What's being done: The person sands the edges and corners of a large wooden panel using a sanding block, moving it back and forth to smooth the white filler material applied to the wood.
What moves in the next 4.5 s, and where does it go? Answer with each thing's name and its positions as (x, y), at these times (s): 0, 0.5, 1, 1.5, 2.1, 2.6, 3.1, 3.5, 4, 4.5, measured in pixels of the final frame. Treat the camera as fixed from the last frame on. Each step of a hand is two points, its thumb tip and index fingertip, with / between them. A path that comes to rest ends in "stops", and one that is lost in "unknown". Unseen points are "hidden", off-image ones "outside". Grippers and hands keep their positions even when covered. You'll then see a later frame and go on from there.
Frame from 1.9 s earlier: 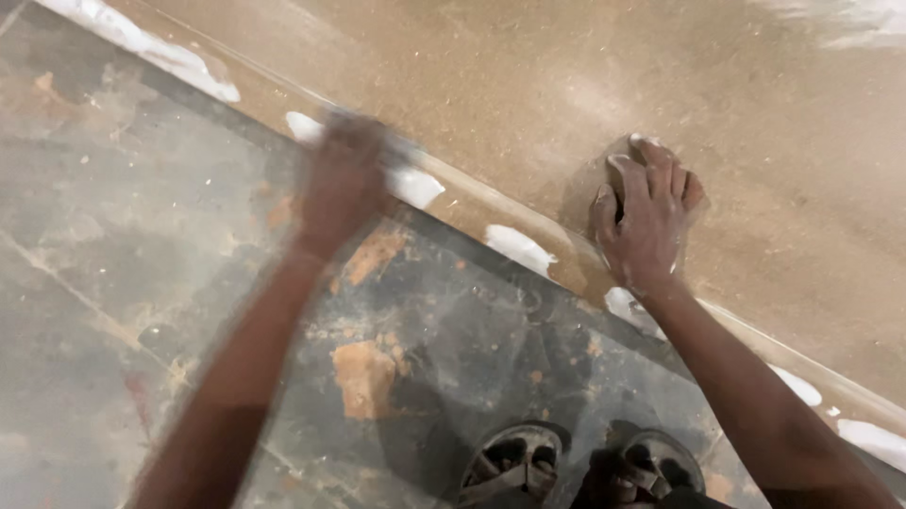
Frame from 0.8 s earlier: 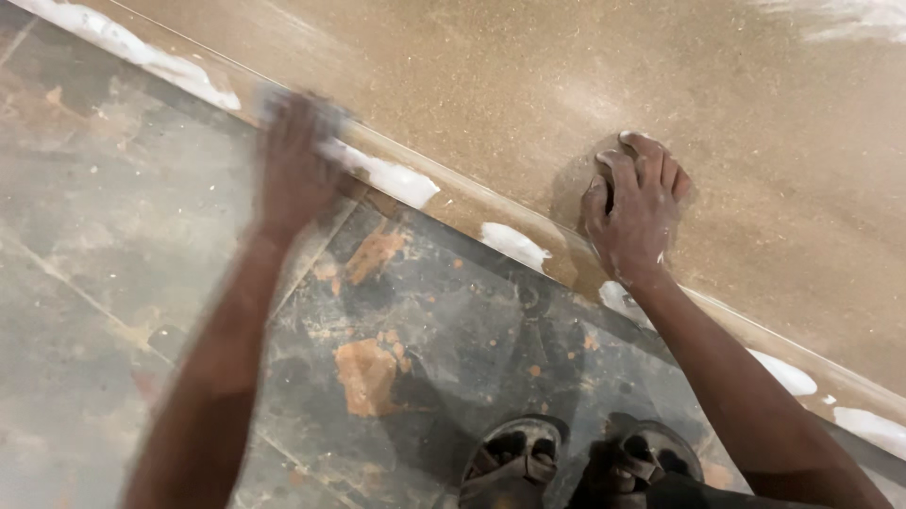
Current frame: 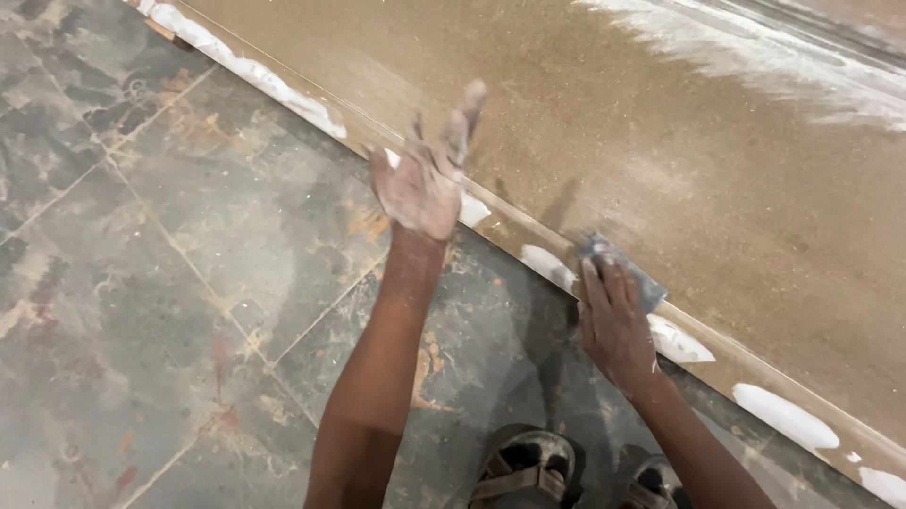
grey-blue sanding block: (623, 273) (794, 405) (699, 371) (763, 410) outside outside outside outside outside outside
left hand: (369, 138)/(432, 115) (619, 292)/(636, 270) (622, 280)/(615, 270) (725, 378)/(742, 352) (707, 370)/(750, 352) (697, 380)/(744, 356) (705, 378)/(746, 350) (711, 375)/(747, 354) (719, 375)/(780, 372) (707, 370)/(772, 363)
right hand: (585, 303)/(590, 260) (728, 431)/(773, 393) (643, 410)/(689, 366) (708, 437)/(773, 412) outside outside outside outside outside outside

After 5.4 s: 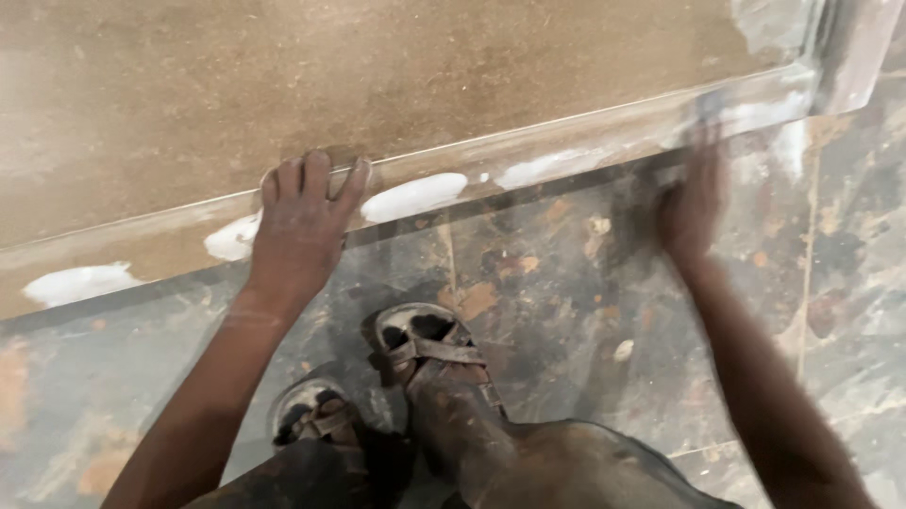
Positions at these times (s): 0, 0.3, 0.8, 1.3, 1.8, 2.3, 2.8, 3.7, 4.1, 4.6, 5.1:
grey-blue sanding block: (705, 116) (781, 93) (736, 107) (619, 137) (741, 101) (520, 152) (340, 185) (204, 225) (428, 171) (471, 176) (460, 181)
left hand: (326, 213)/(355, 160) (330, 222)/(354, 159) (329, 216)/(352, 163) (326, 220)/(352, 158) (315, 215)/(343, 162) (221, 263)/(187, 203) (162, 261)/(120, 220) (153, 266)/(111, 215) (25, 293)/outside stops
right hand: (670, 176)/(692, 133) (728, 167)/(772, 104) (681, 158)/(723, 117) (611, 204)/(628, 159) (673, 165)/(733, 111) (489, 223)/(519, 149) (359, 274)/(348, 198) (239, 322)/(218, 234) (387, 249)/(418, 158) (418, 235)/(472, 149) (417, 266)/(430, 186)

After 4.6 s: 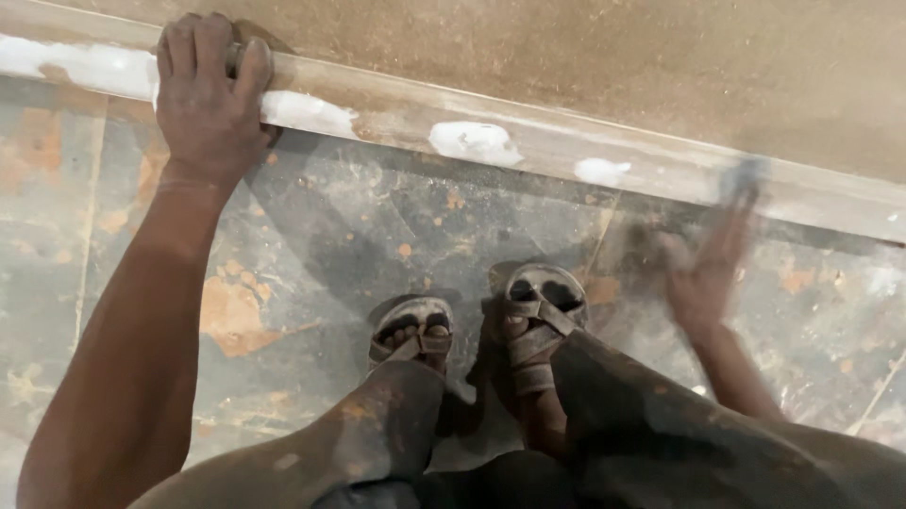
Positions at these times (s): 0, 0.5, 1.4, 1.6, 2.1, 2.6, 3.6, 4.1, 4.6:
grey-blue sanding block: (743, 181) (699, 182) (470, 140) (518, 149) (478, 135) (418, 129) (501, 137) (571, 139) (621, 158)
left hand: (263, 113)/(257, 68) (267, 109)/(261, 66) (261, 94)/(264, 70) (260, 89)/(259, 66) (258, 88)/(260, 60) (256, 94)/(260, 63) (249, 90)/(257, 68) (249, 87)/(253, 64) (250, 81)/(255, 63)
right hand: (658, 214)/(743, 157) (601, 243)/(659, 175) (452, 222)/(463, 138) (474, 228)/(507, 150) (417, 205)/(450, 127) (381, 214)/(401, 132) (466, 209)/(485, 138) (522, 209)/(561, 142) (539, 218)/(589, 148)

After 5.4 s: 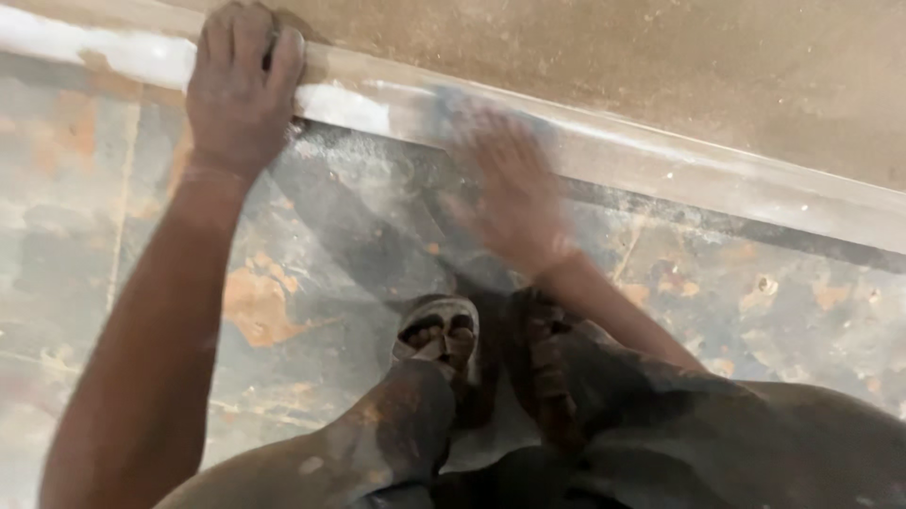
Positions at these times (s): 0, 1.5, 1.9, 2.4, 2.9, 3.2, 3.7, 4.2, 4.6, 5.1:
grey-blue sanding block: (484, 122) (693, 195) outside outside outside outside outside outside outside outside
left hand: (285, 60)/(283, 41) (264, 72)/(276, 55) (284, 76)/(293, 35) (589, 111)/(629, 41) (891, 23)/outside outside outside outside outside outside
right hand: (449, 198)/(467, 126) (640, 254)/(658, 199) outside (802, 116)/(886, 57) outside outside outside outside outside outside

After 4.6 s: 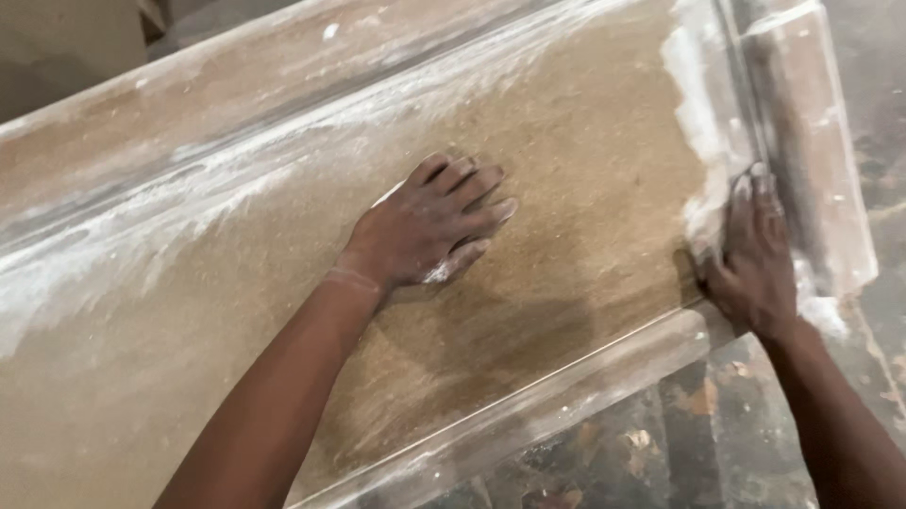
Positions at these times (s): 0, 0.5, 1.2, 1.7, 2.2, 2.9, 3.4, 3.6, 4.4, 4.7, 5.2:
grey-blue sanding block: (753, 184) (676, 15) (549, 144) (694, 114) (680, 96) (707, 199) (682, 166) (639, 62) (686, 160) (708, 168) (731, 143)
left hand: (486, 244)/(506, 205) (485, 246)/(505, 204) (469, 229)/(470, 196) (469, 226)/(470, 185) (473, 229)/(470, 194) (481, 236)/(491, 196) (482, 239)/(493, 198) (490, 241)/(499, 199) (486, 239)/(492, 199) (481, 237)/(489, 195) (485, 243)/(492, 202)
right hand: (707, 211)/(747, 150) (608, 67)/(657, 3) (550, 192)/(555, 126) (651, 139)/(683, 91) (634, 109)/(679, 70) (651, 182)/(705, 159) (626, 150)/(692, 136) (606, 56)/(619, 48) (638, 142)/(708, 129) (647, 178)/(707, 144) (671, 160)/(724, 118)

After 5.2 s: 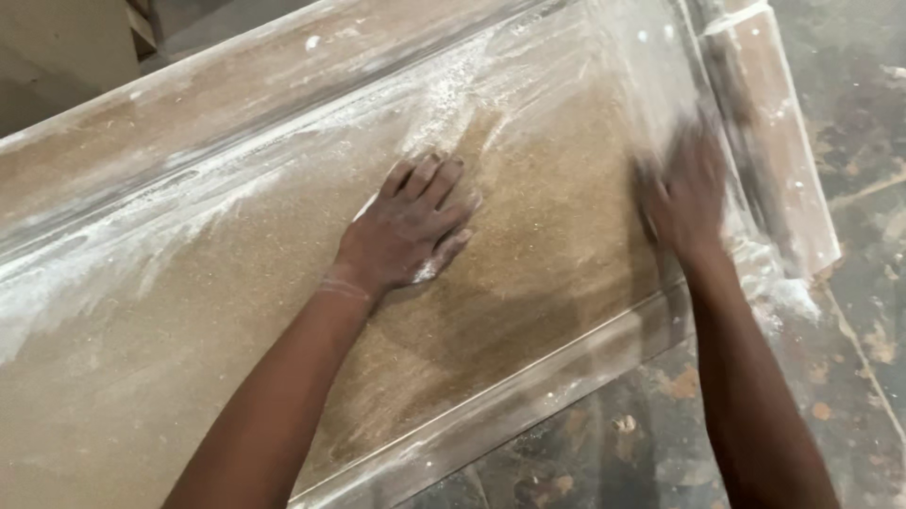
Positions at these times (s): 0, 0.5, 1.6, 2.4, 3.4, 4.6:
grey-blue sanding block: (694, 136) (696, 157) (686, 244) (673, 195) (627, 266) (430, 313)
left hand: (463, 236)/(469, 197) (459, 228)/(467, 193) (459, 227)/(465, 192) (454, 228)/(460, 189) (449, 228)/(457, 191) (449, 220)/(462, 178)
right hand: (639, 153)/(687, 113) (640, 169)/(674, 129) (662, 242)/(697, 240) (666, 194)/(683, 202) (609, 281)/(643, 252) (438, 332)/(449, 283)

